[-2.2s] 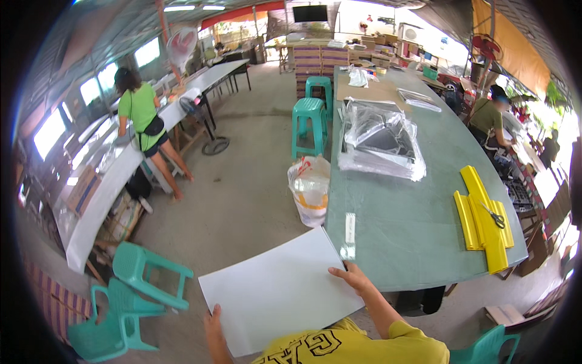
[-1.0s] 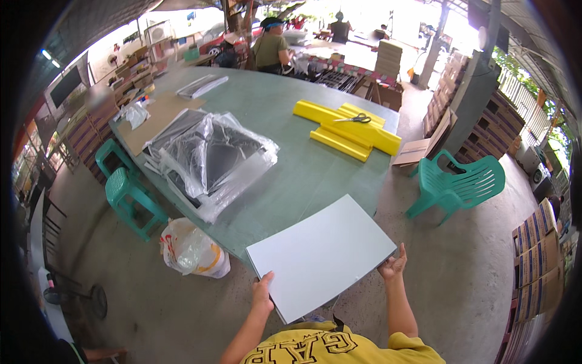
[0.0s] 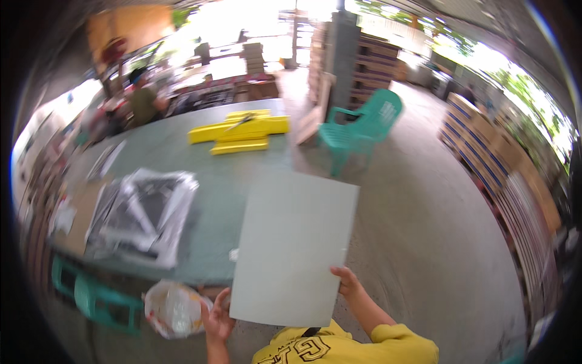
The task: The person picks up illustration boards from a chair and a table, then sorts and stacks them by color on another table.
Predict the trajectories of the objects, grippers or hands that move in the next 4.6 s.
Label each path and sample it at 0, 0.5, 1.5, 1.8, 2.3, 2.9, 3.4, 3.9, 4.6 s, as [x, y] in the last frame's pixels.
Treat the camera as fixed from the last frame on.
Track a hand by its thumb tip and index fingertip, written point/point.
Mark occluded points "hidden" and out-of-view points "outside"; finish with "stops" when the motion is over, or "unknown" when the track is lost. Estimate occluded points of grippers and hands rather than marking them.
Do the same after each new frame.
stack of illustration boards: [293, 248] [176, 341] [94, 359] [73, 337] hidden hidden hidden hidden hidden
left hand: [201, 302]/[228, 291] outside unknown
right hand: [330, 271]/[320, 264] [211, 333]/[204, 324] [97, 340]/[107, 354] [80, 325]/[84, 339] [51, 306]/[53, 313] unknown

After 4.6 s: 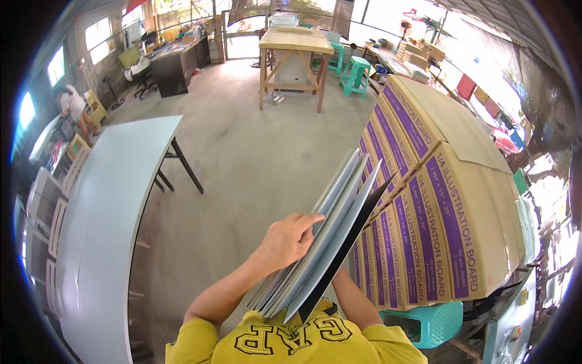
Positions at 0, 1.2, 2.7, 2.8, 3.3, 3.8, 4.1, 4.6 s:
stack of illustration boards: [326, 237] [308, 109] [151, 159] [152, 160] stops
left hand: [306, 235]/[318, 219] [287, 82]/[288, 78] [139, 169]/[137, 177] [140, 171]/[137, 179] [141, 169]/[136, 177] [141, 170]/[137, 177] [140, 169]/[137, 176] [135, 176]/[135, 184]
right hand: [339, 232]/[317, 228] [327, 118]/[314, 118] [151, 126]/[155, 138] [151, 130]/[156, 139] [157, 135]/[154, 133] [162, 134]/[162, 135] [161, 135]/[162, 136] [152, 134]/[153, 136]

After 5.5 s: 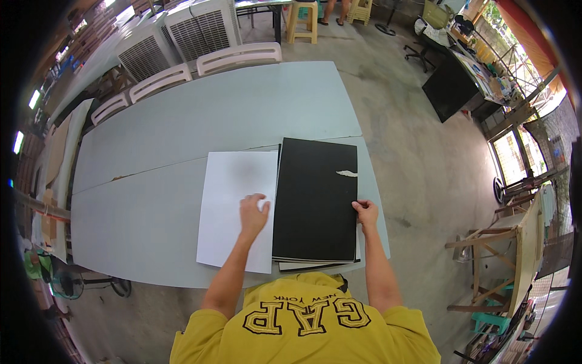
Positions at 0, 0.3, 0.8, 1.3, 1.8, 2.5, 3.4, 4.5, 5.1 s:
white illustration board: [236, 210] [235, 210] [235, 210] [235, 210] [235, 210] [239, 210] [212, 219] stops
black illustration board with a torn patch: [316, 200] [316, 200] [320, 199] [393, 213] [392, 194] [330, 200] [327, 201] [451, 224] [454, 239]
black-and-white illustration board: hidden hidden hidden hidden hidden hidden hidden [312, 195] [298, 197]
left hand: [264, 204]/[259, 199] [286, 214]/[279, 199] [291, 217]/[283, 200] [273, 220]/[268, 197] [259, 237]/[260, 206] [191, 225]/[192, 230] [293, 212]/[282, 202] [297, 209]/[293, 200] [333, 211]/[322, 188]
right hand: [354, 204]/[358, 202] [357, 203]/[358, 203] [364, 202]/[366, 200] [426, 225]/[428, 222] [414, 213]/[411, 208] [367, 205]/[369, 203] [363, 205]/[362, 204] [436, 224]/[437, 218] [445, 241]/[444, 236]

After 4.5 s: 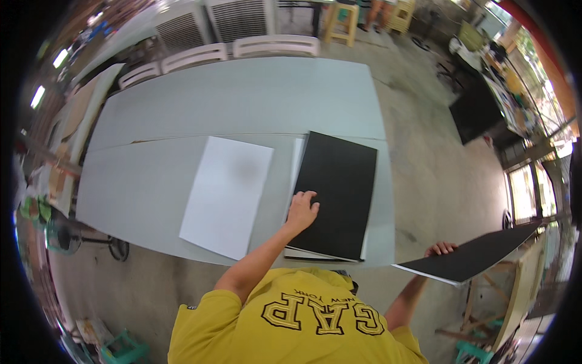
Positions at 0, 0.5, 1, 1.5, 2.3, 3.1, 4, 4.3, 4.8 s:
stack of illustration boards: [333, 197] [329, 197] [320, 205] stops
black illustration board with a torn patch: [468, 257] [466, 272] [469, 250] [472, 241] [443, 209] [396, 196] [460, 218] [427, 187] [362, 202]
black-and-white illustration board: [335, 195] [319, 194] [318, 194] [321, 200] [340, 204] [376, 137] [424, 155] [383, 160] [325, 167]
left hand: [315, 206]/[313, 195] [352, 215]/[346, 189] [325, 214]/[320, 203] [274, 242]/[259, 241] [286, 252]/[280, 257] [353, 264]/[352, 259] [281, 249]/[272, 240] [280, 251]/[272, 244] [279, 246]/[278, 246]
right hand: [453, 252]/[456, 247] [457, 272]/[458, 267] [457, 248]/[458, 245] [457, 238]/[458, 236] [430, 219]/[425, 213] [420, 209]/[410, 205] [421, 225]/[420, 226] [417, 212]/[411, 212] [387, 216]/[388, 207]

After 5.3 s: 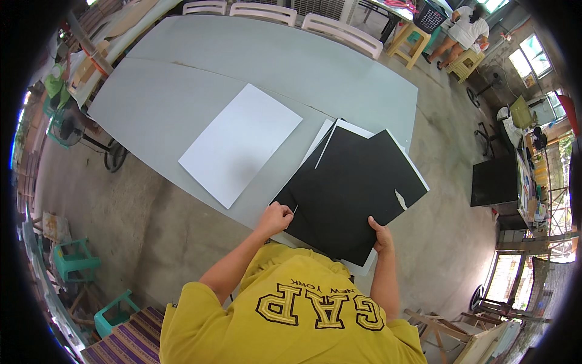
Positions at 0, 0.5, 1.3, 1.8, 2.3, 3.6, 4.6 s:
black illustration board with a torn patch: [364, 193] [359, 200] [362, 202] [397, 196] [439, 213] [456, 248] [447, 234]
black-and-white illustration board: hidden hidden hidden [335, 184] [335, 184] [344, 190] [236, 142]
left hand: [287, 214]/[286, 213] [277, 196]/[277, 192] [291, 206]/[287, 203] [382, 250]/[380, 238] [423, 324]/[433, 301] [292, 217]/[284, 201] [232, 202]/[233, 193]
right hand: [370, 218]/[369, 214] [372, 224]/[371, 218] [375, 227]/[375, 219] [396, 237]/[385, 224] [404, 224]/[399, 215] [422, 242]/[422, 242] [419, 242]/[416, 239]

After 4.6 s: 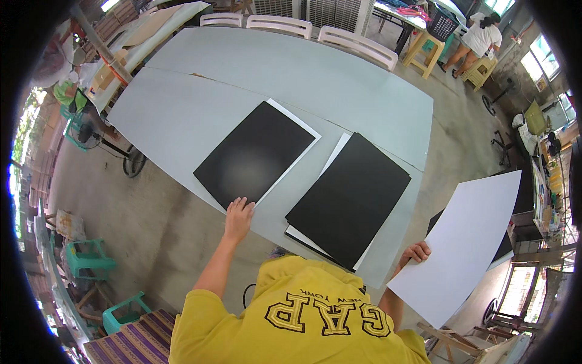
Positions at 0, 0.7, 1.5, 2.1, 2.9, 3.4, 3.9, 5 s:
black illustration board with a torn patch: [459, 246] [374, 211] [376, 209] [374, 211] [446, 216] [460, 229] [407, 214] [399, 239]
left hand: [248, 213]/[249, 205] [291, 215]/[289, 210] [297, 218]/[295, 211] [293, 210]/[293, 208] [427, 318]/[444, 296] [426, 329]/[445, 311] [310, 233]/[315, 221] [331, 166]/[330, 166]
right hand: [431, 254]/[428, 251] [387, 234]/[389, 226] [390, 232]/[391, 225] [389, 234]/[390, 226] [426, 236]/[413, 220] [427, 235]/[416, 219] [413, 237]/[417, 228] [410, 264]/[415, 257]

